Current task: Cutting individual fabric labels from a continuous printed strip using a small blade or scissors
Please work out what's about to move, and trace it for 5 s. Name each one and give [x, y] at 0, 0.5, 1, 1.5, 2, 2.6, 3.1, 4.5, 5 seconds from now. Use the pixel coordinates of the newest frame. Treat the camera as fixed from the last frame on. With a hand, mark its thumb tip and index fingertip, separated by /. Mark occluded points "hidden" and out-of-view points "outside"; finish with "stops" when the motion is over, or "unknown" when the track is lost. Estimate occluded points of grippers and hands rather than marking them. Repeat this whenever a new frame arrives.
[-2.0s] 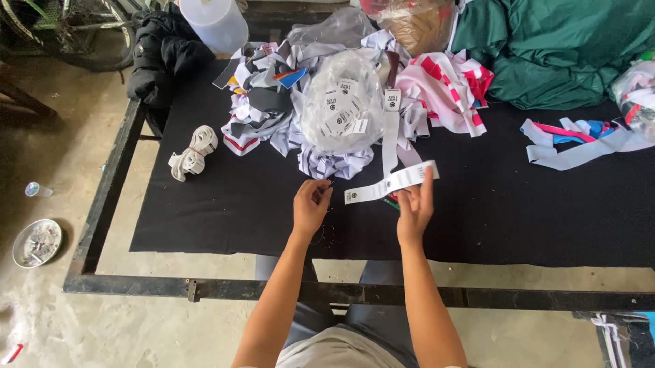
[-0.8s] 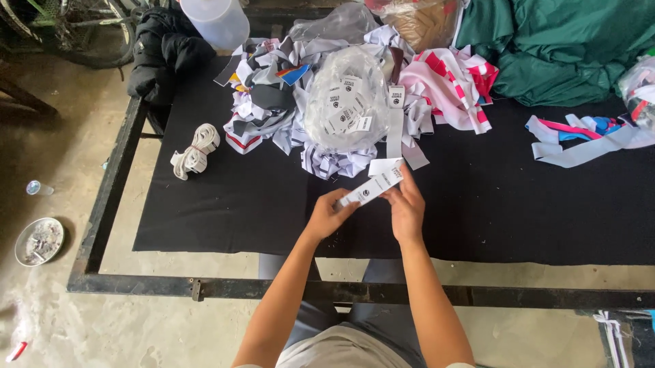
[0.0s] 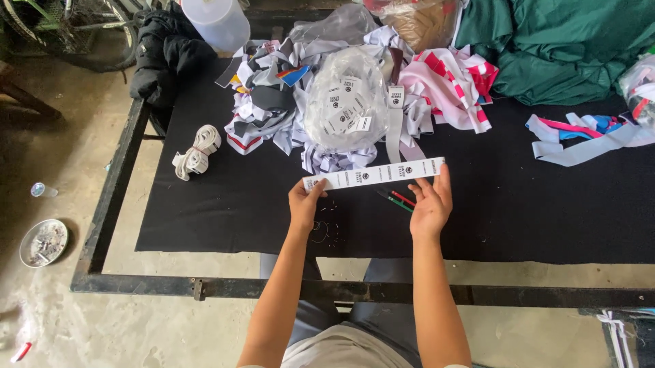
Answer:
white printed label strip: [399, 172] [406, 169] [404, 184] [404, 184] [403, 185] [396, 177] [404, 173] [404, 190] [405, 186]
left hand: [324, 180]/[322, 183] [312, 176]/[310, 180] [320, 178]/[322, 179] [342, 191]/[338, 182] [351, 193]/[350, 187] [317, 180]/[318, 172] [308, 176]/[307, 170] [349, 200]/[355, 199] [346, 201]/[353, 201]
right hand: [427, 187]/[445, 165] [436, 185]/[458, 165] [361, 201]/[369, 176] [339, 223]/[341, 185] [347, 212]/[352, 178] [371, 197]/[390, 166] [417, 188]/[449, 171] [359, 206]/[359, 183] [365, 202]/[366, 179]

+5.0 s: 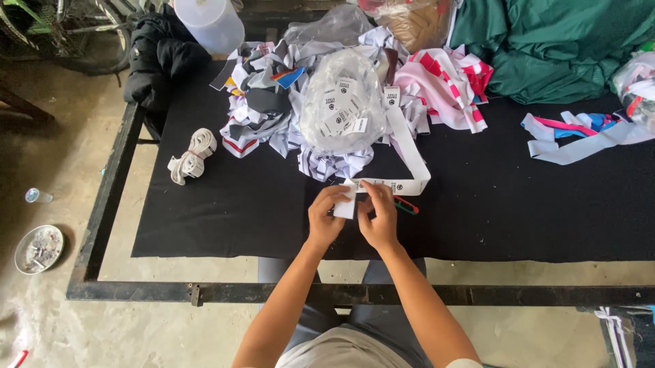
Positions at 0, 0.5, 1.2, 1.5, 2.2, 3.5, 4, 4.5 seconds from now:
white printed label strip: [403, 187] [403, 188] [396, 178] [394, 183] [390, 202] [373, 183] [376, 187] [371, 228]
left hand: [344, 202]/[351, 202] [342, 201]/[339, 181] [328, 189]/[319, 176] [288, 179]/[278, 172] [323, 184]/[287, 165] [366, 214]/[365, 210] [369, 221]/[357, 186] [346, 212]/[359, 209]
right hand: [363, 203]/[364, 180] [361, 203]/[357, 176] [402, 185]/[398, 165] [434, 182]/[431, 168] [402, 184]/[399, 174] [369, 197]/[378, 170] [378, 190]/[372, 177] [340, 294]/[352, 294]

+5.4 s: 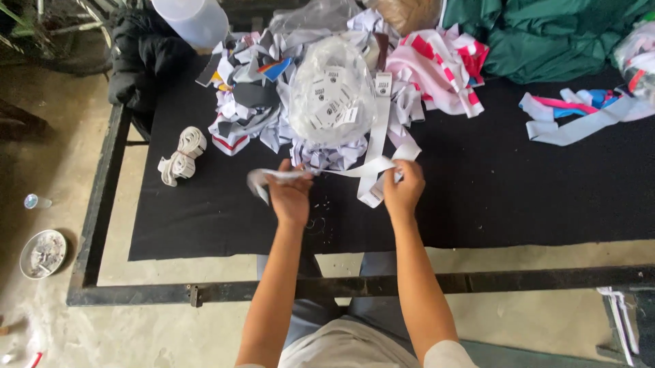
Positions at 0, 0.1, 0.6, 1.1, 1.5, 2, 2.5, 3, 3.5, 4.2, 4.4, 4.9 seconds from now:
white printed label strip: [375, 167] [374, 167] [368, 177] [361, 183] [346, 192] [342, 183] [333, 187] [335, 174] [339, 175] [350, 178] stops
left hand: [266, 175]/[287, 161] [265, 176]/[279, 165] [311, 175]/[261, 173] [355, 201]/[350, 188] [331, 189]/[334, 194] [277, 181]/[282, 181] [257, 182]/[262, 177] [245, 180]/[256, 176] [282, 174]/[291, 173] [325, 179]/[327, 185] [331, 181]/[331, 185] [317, 177]/[325, 185]
right hand: [393, 165]/[392, 162] [403, 165]/[402, 162] [384, 168]/[382, 165] [353, 189]/[352, 187] [346, 199]/[353, 188] [364, 189]/[371, 183] [358, 186]/[357, 178] [369, 183]/[368, 181] [354, 182]/[356, 168] [321, 209]/[327, 175] [324, 208]/[329, 175] [329, 204]/[333, 175]

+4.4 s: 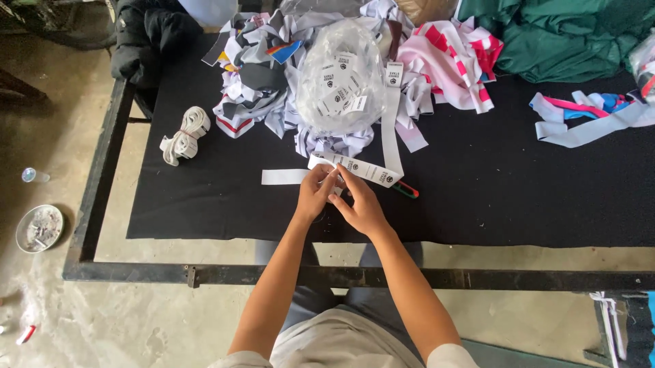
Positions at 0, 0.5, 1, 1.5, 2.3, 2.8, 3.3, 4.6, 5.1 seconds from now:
white printed label strip: [360, 168] [362, 170] [360, 172] [367, 173] [365, 170] [350, 159] [376, 125] [398, 160] [397, 157]
left hand: [338, 170]/[338, 174] [323, 165]/[331, 174] [333, 179]/[332, 173] [337, 183]/[331, 158] [335, 189]/[325, 170] [328, 183]/[328, 172] [339, 188]/[342, 181] [344, 195]/[343, 183] [336, 187]/[335, 178]
right hand: [330, 197]/[337, 164] [334, 193]/[341, 164] [338, 196]/[324, 172] [344, 191]/[332, 170] [344, 190]/[333, 176] [353, 180]/[350, 162] [424, 75]/[410, 61] [404, 175]/[420, 153] [383, 180]/[395, 161]

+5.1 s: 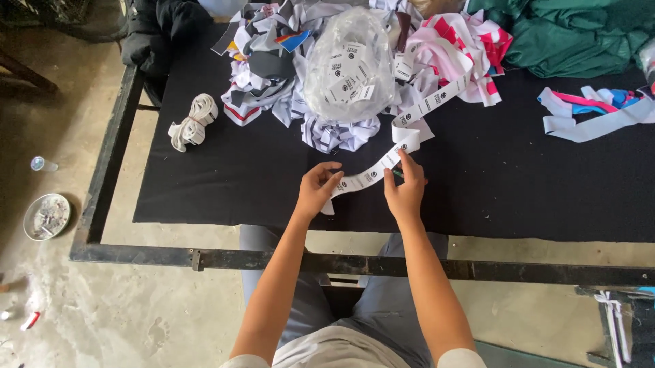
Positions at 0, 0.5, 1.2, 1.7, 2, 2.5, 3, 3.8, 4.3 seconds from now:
white printed label strip: [401, 146] [413, 148] [419, 146] [410, 150] [410, 152] [409, 155] [417, 154] [414, 152] [412, 153]
red and green thread snips: [397, 174] [397, 174] [397, 174] [398, 170] [387, 169] [365, 188] [437, 179] [422, 177] [416, 177]
left hand: [340, 175]/[340, 167] [336, 176]/[330, 158] [348, 192]/[343, 180] [310, 163]/[306, 160] [319, 167]/[313, 156] [339, 173]/[357, 172] [355, 189]/[345, 175] [356, 163]/[346, 147] [367, 198]/[346, 179]
right hand: [387, 170]/[400, 150] [399, 166]/[425, 145] [412, 162]/[438, 141] [403, 174]/[405, 166] [388, 169]/[386, 166] [353, 185]/[360, 179] [432, 166]/[433, 172] [415, 165]/[419, 169] [411, 165]/[414, 172]

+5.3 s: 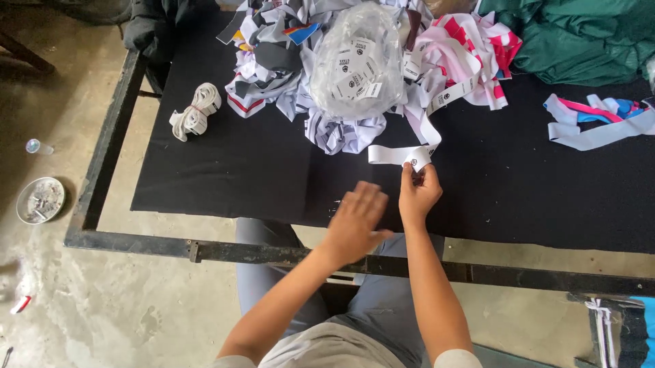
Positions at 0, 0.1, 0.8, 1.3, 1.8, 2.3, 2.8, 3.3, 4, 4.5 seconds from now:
white printed label strip: [412, 154] [415, 153] [415, 152] [416, 158] [402, 148] stops
red and green thread snips: [418, 177] [420, 176] [420, 176] [362, 201] [365, 200] [365, 196] [366, 190] [367, 191] stops
left hand: [391, 234]/[380, 196] [397, 243]/[393, 208] [367, 234]/[355, 207] [372, 186]/[371, 180] [340, 161]/[336, 155] [347, 167]/[343, 167] [347, 163]/[349, 166] [356, 169]/[353, 166] [358, 174]/[353, 177] [357, 178]/[344, 147]
right hand: [409, 163]/[413, 173] [410, 163]/[414, 172] [411, 163]/[415, 173] [358, 195]/[365, 200] [357, 196]/[362, 197] [359, 194]/[359, 194] [359, 190]/[361, 188] [356, 186]/[361, 184] [361, 186]/[363, 185] [362, 185]/[363, 184]

